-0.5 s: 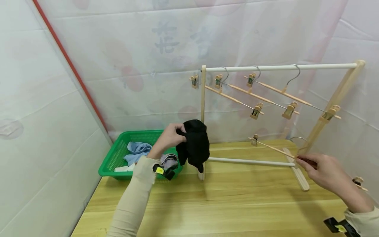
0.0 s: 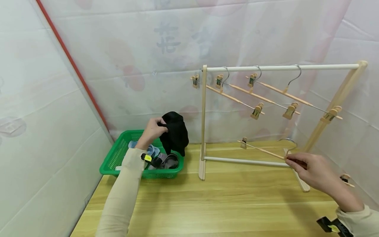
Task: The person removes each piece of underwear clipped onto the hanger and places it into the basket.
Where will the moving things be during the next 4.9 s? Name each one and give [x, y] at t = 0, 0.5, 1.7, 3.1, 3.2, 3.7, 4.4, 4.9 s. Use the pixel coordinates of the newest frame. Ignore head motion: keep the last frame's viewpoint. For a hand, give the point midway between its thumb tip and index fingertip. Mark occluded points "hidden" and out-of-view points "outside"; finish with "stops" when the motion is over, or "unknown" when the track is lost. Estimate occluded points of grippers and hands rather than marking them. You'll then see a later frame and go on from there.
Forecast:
black underwear: [175, 133] [170, 133] [169, 146] [159, 149] stops
wooden clip hanger: [289, 160] [286, 162] [265, 161] [272, 159] [274, 159] [289, 153] [312, 135] [336, 112]
left hand: [168, 130] [165, 132] [169, 143] [209, 118] stops
right hand: [291, 162] [287, 166] [266, 166] [274, 163] [276, 163] [291, 155] [317, 136] [345, 114]

